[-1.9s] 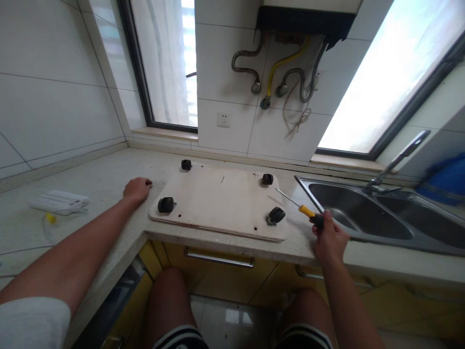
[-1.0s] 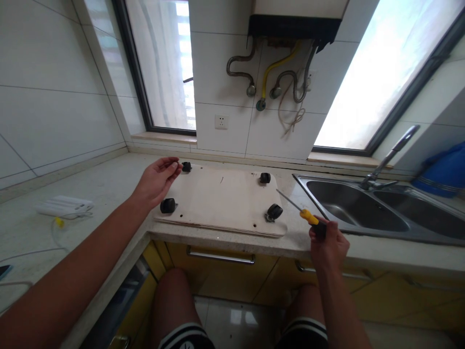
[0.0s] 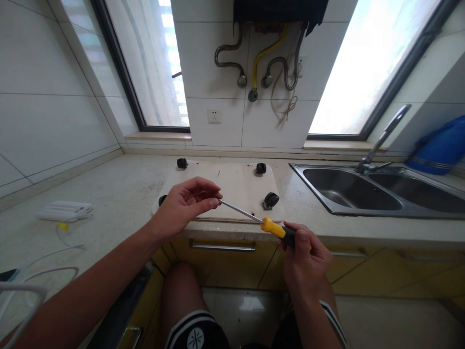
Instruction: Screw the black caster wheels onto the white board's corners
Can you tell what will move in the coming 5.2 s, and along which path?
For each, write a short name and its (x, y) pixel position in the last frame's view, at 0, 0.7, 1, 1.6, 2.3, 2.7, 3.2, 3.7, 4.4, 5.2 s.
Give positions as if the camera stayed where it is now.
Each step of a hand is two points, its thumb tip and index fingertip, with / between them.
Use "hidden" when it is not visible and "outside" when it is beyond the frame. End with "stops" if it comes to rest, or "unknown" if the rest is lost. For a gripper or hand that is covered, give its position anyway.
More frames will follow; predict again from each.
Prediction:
yellow and black screwdriver: (272, 228) (270, 232) (261, 239) (326, 234) (281, 170) (271, 176) (269, 179) stops
small screw: (219, 201) (223, 202) (227, 206) (280, 189) (261, 193) (259, 204) (257, 204) (258, 205) hidden hidden
left hand: (221, 203)/(217, 191) (226, 203)/(219, 190) (229, 206)/(223, 193) (275, 212)/(274, 194) (278, 222)/(284, 211) stops
right hand: (298, 227)/(284, 225) (288, 236)/(283, 231) (274, 245)/(270, 239) (347, 243)/(342, 240) (281, 157)/(287, 146) (266, 163)/(270, 153) (260, 166)/(266, 160) (261, 169)/(265, 162) (261, 177)/(263, 165) (262, 179)/(264, 170)

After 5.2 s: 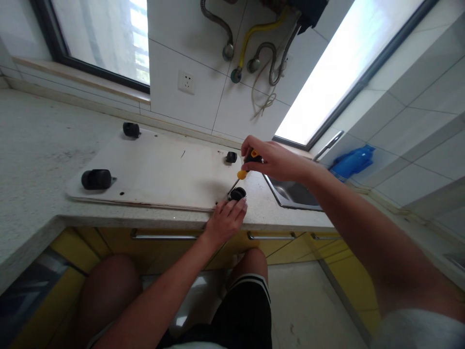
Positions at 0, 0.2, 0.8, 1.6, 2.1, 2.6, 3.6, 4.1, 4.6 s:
right hand: (237, 168)/(241, 158) (239, 169)/(241, 156) (242, 166)/(248, 158) (242, 165)/(254, 161) (244, 161)/(257, 164) (250, 169)/(258, 166) (240, 159)/(259, 165) (241, 169)/(251, 159) (239, 162)/(251, 160)

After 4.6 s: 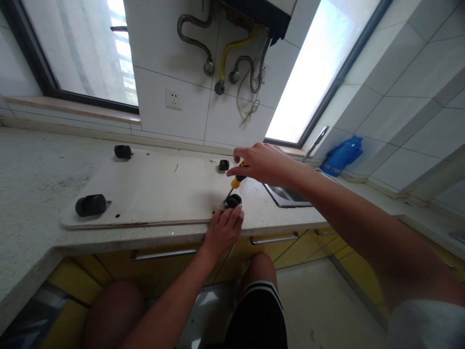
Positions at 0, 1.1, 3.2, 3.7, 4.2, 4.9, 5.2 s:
white board with casters: (170, 188) (170, 188) (170, 188) (173, 188) (176, 181) (177, 178) (179, 176)
yellow and black screwdriver: (236, 182) (238, 179) (263, 186) stops
black caster wheel: (233, 201) (232, 201) (224, 204) (228, 203) (234, 197) (240, 202) (250, 200)
left hand: (238, 219)/(242, 212) (237, 219)/(242, 213) (132, 163)/(116, 156) (101, 182)/(91, 197) (87, 170)/(87, 167) (83, 171)/(83, 162) (79, 163)/(83, 155)
right hand: (228, 171)/(240, 166) (231, 167)/(246, 164) (262, 184)/(268, 183) (249, 206)/(244, 197) (246, 208)/(237, 207) (243, 215)/(246, 204) (198, 216)/(199, 196)

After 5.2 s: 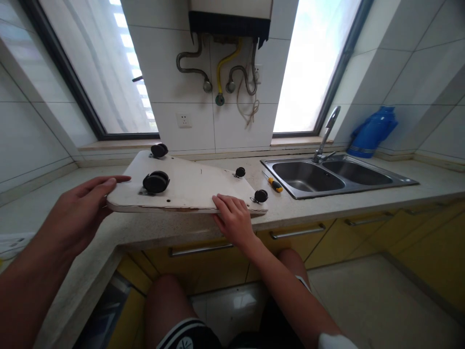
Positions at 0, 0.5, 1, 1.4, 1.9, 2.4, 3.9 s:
left hand: (125, 182)/(126, 178) (131, 187)/(129, 177) (129, 188)/(130, 178) (130, 192)/(129, 180) (130, 194)/(126, 182) (137, 188)/(135, 180) unknown
right hand: (213, 214)/(211, 197) (257, 189)/(266, 175) (257, 194)/(258, 189) (257, 195)/(258, 188) (256, 197)/(258, 189) (241, 212)/(247, 191) unknown

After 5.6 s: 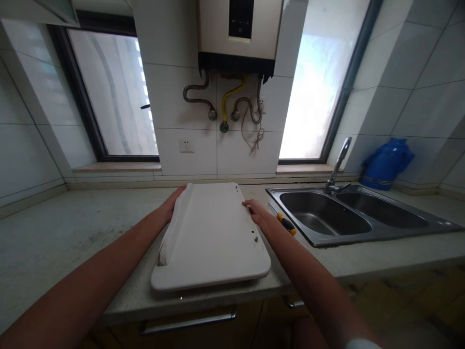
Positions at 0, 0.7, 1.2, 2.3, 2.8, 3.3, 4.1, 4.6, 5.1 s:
white board with casters: (212, 229) (226, 218) (235, 211) (263, 203) (262, 202) (262, 202) (182, 225) (202, 220) (221, 215)
yellow and black screwdriver: (283, 220) (282, 217) (296, 217) (317, 212) (319, 211) (308, 210) (295, 210) (294, 211) (299, 211)

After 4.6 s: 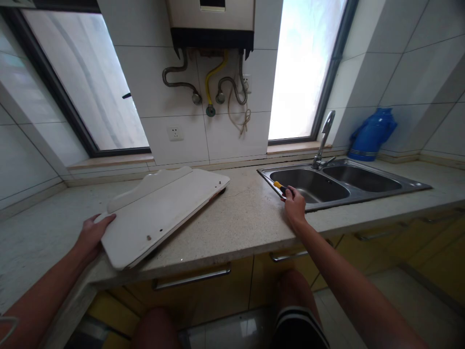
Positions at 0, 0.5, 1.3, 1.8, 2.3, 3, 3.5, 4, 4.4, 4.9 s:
white board with casters: (196, 200) (213, 194) (246, 193) (240, 191) (206, 197) (194, 198) stops
yellow and black screwdriver: (278, 185) (283, 184) (282, 183) (282, 183) (268, 187) (250, 179) (239, 185) (236, 195) (249, 180) (231, 204)

